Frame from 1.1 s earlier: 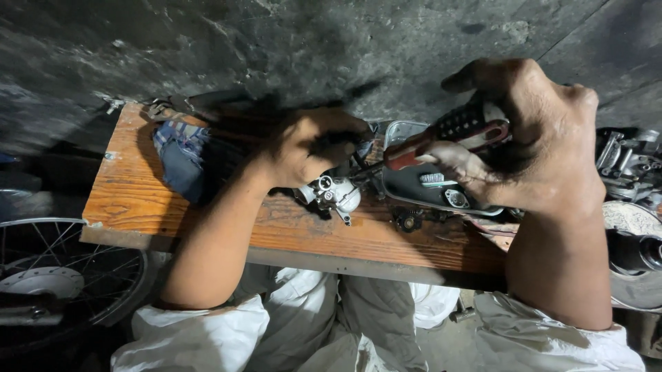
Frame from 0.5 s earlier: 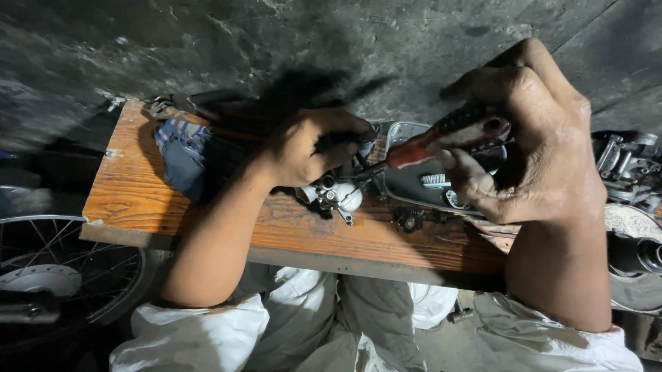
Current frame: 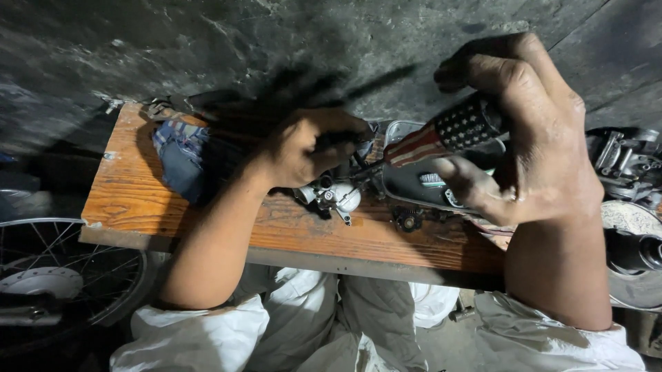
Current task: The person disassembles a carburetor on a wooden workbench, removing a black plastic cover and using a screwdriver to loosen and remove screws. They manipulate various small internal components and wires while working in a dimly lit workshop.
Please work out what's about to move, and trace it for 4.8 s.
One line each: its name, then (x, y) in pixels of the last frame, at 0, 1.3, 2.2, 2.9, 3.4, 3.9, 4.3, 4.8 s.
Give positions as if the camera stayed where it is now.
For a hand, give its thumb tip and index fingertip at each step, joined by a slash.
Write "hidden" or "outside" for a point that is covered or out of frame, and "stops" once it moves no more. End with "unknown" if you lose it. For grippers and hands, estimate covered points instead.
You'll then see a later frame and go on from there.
right hand: (436, 165)/(453, 75) (452, 144)/(454, 100) (441, 143)/(459, 104) (457, 147)/(457, 79) (438, 131)/(465, 91) (459, 161)/(449, 80) (434, 136)/(465, 79) (446, 166)/(453, 80)

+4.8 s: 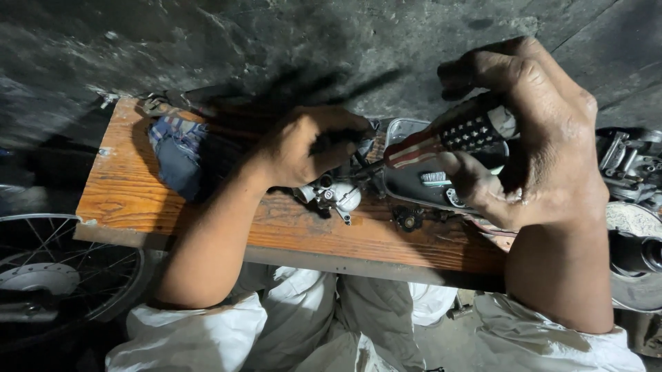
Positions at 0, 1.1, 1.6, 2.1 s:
right hand: (450, 163)/(458, 73) (447, 153)/(452, 95) (442, 155)/(454, 101) (435, 158)/(455, 121)

